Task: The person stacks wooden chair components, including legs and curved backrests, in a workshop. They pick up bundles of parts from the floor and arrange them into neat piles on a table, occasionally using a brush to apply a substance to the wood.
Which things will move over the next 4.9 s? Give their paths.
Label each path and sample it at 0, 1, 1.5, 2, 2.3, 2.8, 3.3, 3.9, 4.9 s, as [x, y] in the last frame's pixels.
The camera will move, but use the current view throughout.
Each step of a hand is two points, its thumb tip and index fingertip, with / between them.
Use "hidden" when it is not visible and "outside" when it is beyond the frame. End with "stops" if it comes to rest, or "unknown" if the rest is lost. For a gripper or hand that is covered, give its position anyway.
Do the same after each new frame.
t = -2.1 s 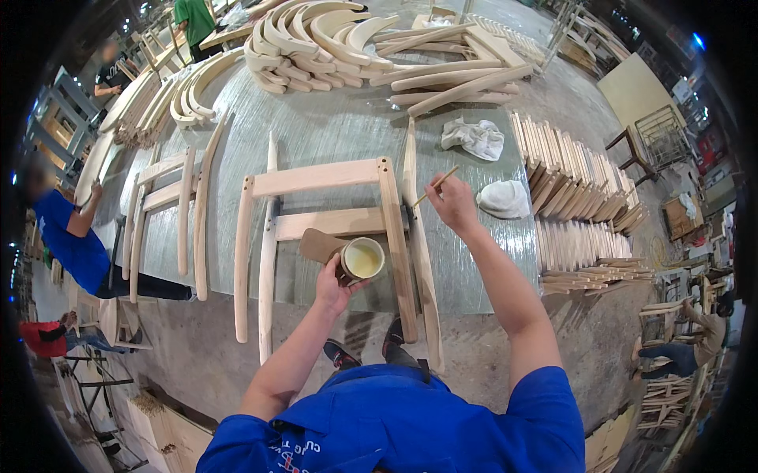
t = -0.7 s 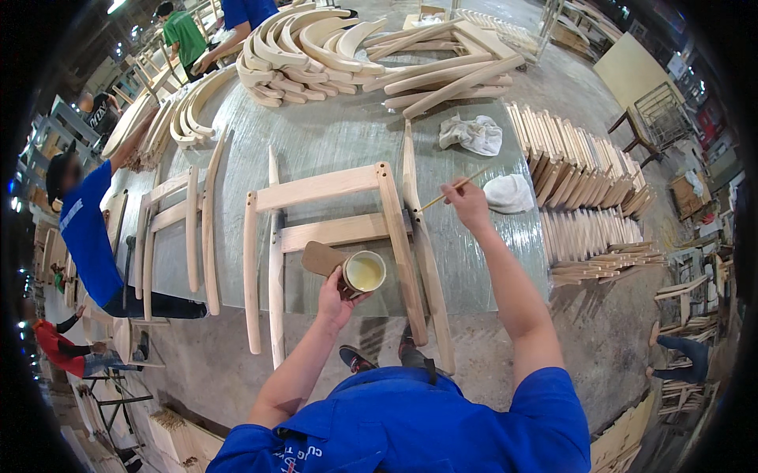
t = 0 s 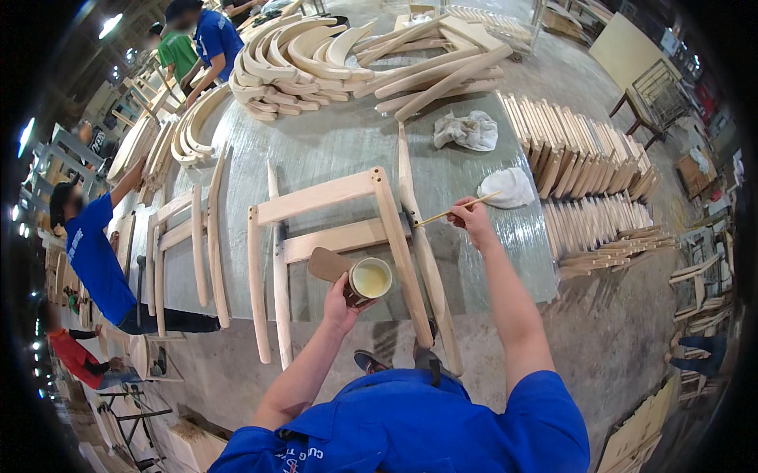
paper cup of glue: [368, 280] [350, 286] [365, 277] [493, 216] [506, 203] [524, 211] stops
thin glue brush: [457, 209] [418, 162] [453, 207] [545, 262] [530, 238] [533, 259] stops
left hand: [343, 276]/[358, 271] [324, 286]/[337, 280] [343, 271]/[350, 265] [477, 193]/[481, 199] [492, 190]/[490, 192] [455, 255]/[459, 246] [495, 384]/[490, 382] [515, 361]/[510, 357] [654, 271]/[652, 271]
right hand: [453, 205]/[456, 206] [415, 159]/[418, 158] [467, 199]/[465, 204] [550, 268]/[546, 259] [540, 262]/[534, 253] [516, 257]/[508, 250] [520, 372]/[513, 377] [625, 384]/[622, 387] [669, 364]/[667, 364]

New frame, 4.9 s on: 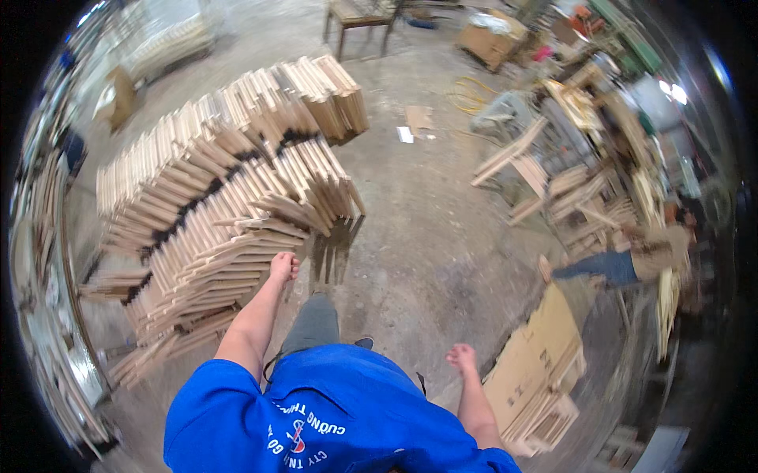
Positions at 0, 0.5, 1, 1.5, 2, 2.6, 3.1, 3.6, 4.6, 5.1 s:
bundle of black-marked chair leg frames: [320, 183] [320, 183] [318, 180] [338, 201] [376, 249] [344, 319] [282, 383] [216, 401] [205, 371] [205, 371]
left hand: [291, 252]/[295, 250] [296, 210]/[300, 216] [310, 191]/[306, 200] [329, 210]/[330, 216] [384, 277]/[364, 272] [366, 346]/[355, 342] [310, 407]/[302, 401] [238, 408]/[239, 402] [252, 391]/[255, 389] [272, 348]/[266, 342]
right hand: [452, 342]/[449, 343] [387, 192]/[385, 200] [345, 161]/[338, 175] [365, 190]/[352, 203] [414, 246]/[400, 255] [356, 304]/[350, 316] [284, 367]/[292, 378] [213, 376]/[226, 381] [286, 338]/[295, 337] [335, 288]/[339, 292]

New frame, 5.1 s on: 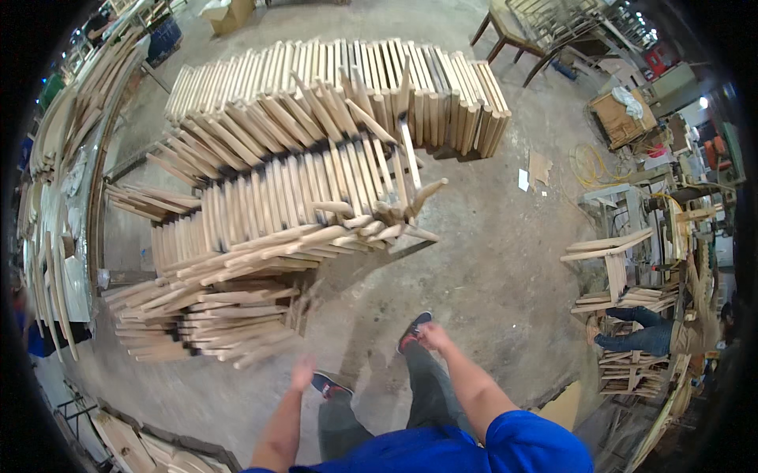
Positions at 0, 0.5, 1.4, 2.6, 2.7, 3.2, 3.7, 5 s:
bundle of black-marked chair leg frames: [370, 171] [370, 171] [380, 187] [420, 223] [431, 241] [444, 313] [380, 414] [231, 369]
left hand: [318, 356]/[313, 346] [351, 258]/[349, 251] [361, 226]/[364, 224] [412, 238]/[407, 235] [424, 259]/[422, 253] [445, 346]/[431, 340] [398, 431]/[393, 422] [267, 401]/[273, 396]
right hand: [418, 325]/[417, 330] [447, 186]/[444, 191] [413, 183]/[414, 189] [445, 202]/[427, 215] [458, 219]/[438, 232] [473, 291]/[453, 304] [372, 412]/[373, 421] [186, 385]/[182, 364]

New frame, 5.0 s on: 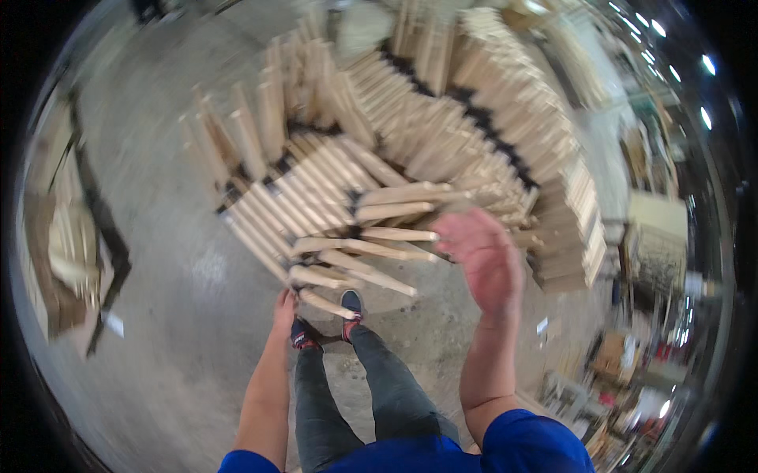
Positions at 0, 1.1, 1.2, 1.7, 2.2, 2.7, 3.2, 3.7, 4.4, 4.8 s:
bundle of black-marked chair leg frames: [512, 199] [512, 199] [512, 199] [500, 210] [496, 250] [448, 336] [399, 387] [343, 409] [241, 342] [222, 279]
left hand: [294, 289]/[293, 288] [519, 204]/[506, 192] [530, 216]/[517, 208] [496, 207]/[480, 198] [481, 260]/[470, 238] [424, 347]/[418, 318] [387, 381]/[371, 370] [319, 415]/[313, 402] [218, 357]/[220, 347] [239, 315]/[240, 307]
right hand: [513, 248]/[466, 207] [537, 273]/[526, 271] [534, 267]/[523, 268] [522, 232]/[502, 234] [516, 273]/[496, 269] [462, 361]/[439, 357] [438, 380]/[413, 377] [377, 383]/[355, 387] [243, 290]/[242, 303] [193, 271]/[204, 240]

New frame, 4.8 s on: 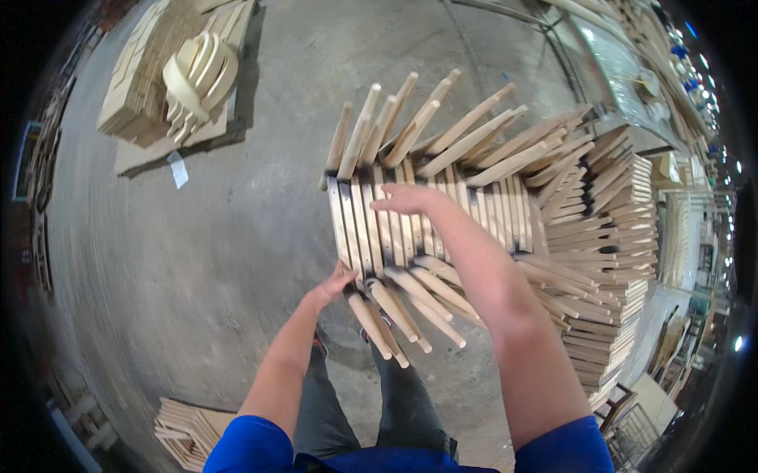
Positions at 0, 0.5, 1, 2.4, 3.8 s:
bundle of black-marked chair leg frames: [370, 227] [390, 227] [390, 227] hidden hidden
left hand: [359, 267]/[350, 257] [314, 333]/[313, 331] [374, 349]/[373, 340] [574, 413]/[569, 410] [569, 398]/[567, 399]
right hand: [370, 207]/[385, 185] [534, 359]/[529, 349] [376, 468]/[371, 465] [549, 470]/[543, 468] [599, 374]/[592, 377]

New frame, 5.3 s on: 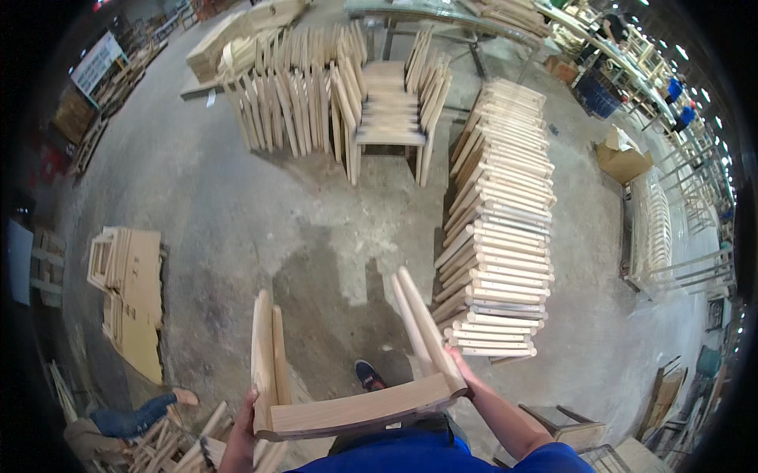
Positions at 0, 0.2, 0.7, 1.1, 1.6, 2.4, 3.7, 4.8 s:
bundle of U-shaped wooden leg frames: [355, 408] [385, 346] [450, 127] [451, 39] outside outside hidden hidden
bundle of U-shaped wooden leg frames: [491, 339] [491, 339] [491, 339] [491, 339] [491, 339] [491, 339] [491, 339] [482, 360]
left hand: [256, 383]/[266, 376] [253, 333]/[265, 304] [313, 119]/[316, 115] [364, 23]/[362, 28] outside outside [427, 155]/[427, 163] [434, 340]/[442, 354]
right hand: [447, 346]/[432, 355] [500, 283]/[476, 283] [541, 125]/[516, 128] [534, 55]/[519, 60] [554, 6]/[546, 8] [546, 3]/[542, 7] [582, 252]/[576, 265] [526, 348]/[516, 361]

